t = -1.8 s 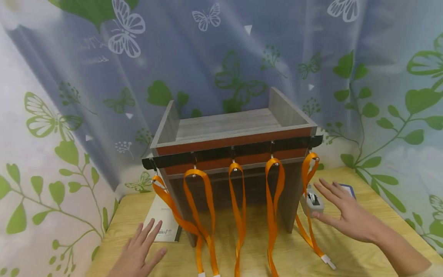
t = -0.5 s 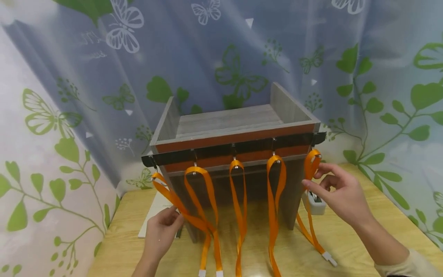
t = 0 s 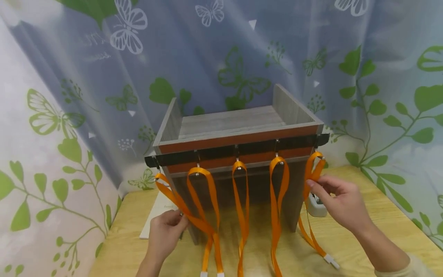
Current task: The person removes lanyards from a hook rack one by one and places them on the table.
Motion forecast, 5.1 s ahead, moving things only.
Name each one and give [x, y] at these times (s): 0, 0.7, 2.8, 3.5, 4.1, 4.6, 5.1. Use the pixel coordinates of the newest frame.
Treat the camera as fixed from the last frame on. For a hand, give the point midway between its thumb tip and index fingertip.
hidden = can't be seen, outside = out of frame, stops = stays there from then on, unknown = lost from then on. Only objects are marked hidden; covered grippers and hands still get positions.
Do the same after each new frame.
orange lanyard: [306, 196] [341, 172] hidden [352, 236] stops
right hand: [305, 185] [348, 156] unknown

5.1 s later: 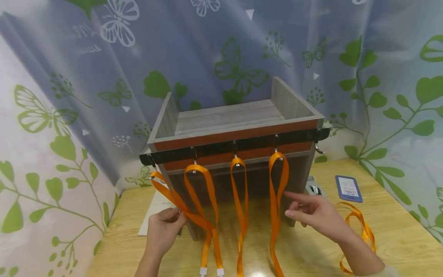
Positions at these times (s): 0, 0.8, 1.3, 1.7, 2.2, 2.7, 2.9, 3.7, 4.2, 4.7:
orange lanyard: [276, 209] [276, 204] [300, 177] [342, 184] [347, 202] [329, 223] [327, 229] [320, 238] [321, 250] [321, 250]
right hand: [282, 200] [273, 208] [293, 183] [335, 182] [336, 202] [323, 227] [318, 231] [306, 243] [310, 227] [299, 217]

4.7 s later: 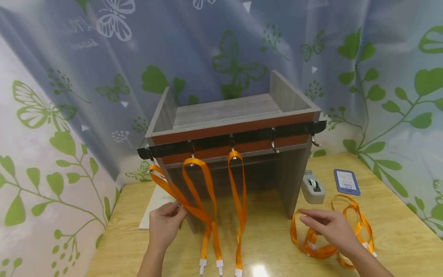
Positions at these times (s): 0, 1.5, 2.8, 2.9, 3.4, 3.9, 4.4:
orange lanyard: [241, 210] [237, 204] [270, 213] [272, 213] [281, 180] [289, 195] [289, 207]
right hand: [296, 210] [237, 204] [266, 220] [268, 218] [277, 186] [288, 188] [288, 210]

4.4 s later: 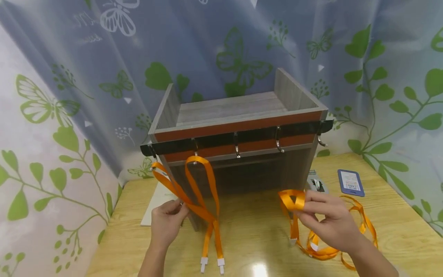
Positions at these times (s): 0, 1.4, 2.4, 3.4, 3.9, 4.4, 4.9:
orange lanyard: [293, 208] [277, 246] [277, 240] stops
orange lanyard: [211, 207] [211, 207] [211, 207] [212, 203] [217, 199] [196, 185] [223, 234]
left hand: [190, 199] [189, 200] [187, 198] [212, 194] [221, 199] [206, 189] [218, 212]
right hand: [292, 210] [282, 245] [292, 208] [297, 182] stops

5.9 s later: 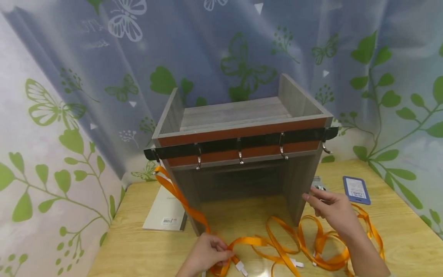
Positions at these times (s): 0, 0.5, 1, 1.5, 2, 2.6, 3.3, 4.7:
orange lanyard: [233, 250] [244, 253] [243, 256] [238, 255] stops
orange lanyard: [189, 209] [189, 209] [189, 209] [189, 209] [189, 209] [189, 208] [156, 202] [182, 252]
left hand: [232, 248] [239, 253] [239, 242] [216, 217] [189, 206] [192, 206] [169, 202] [179, 252]

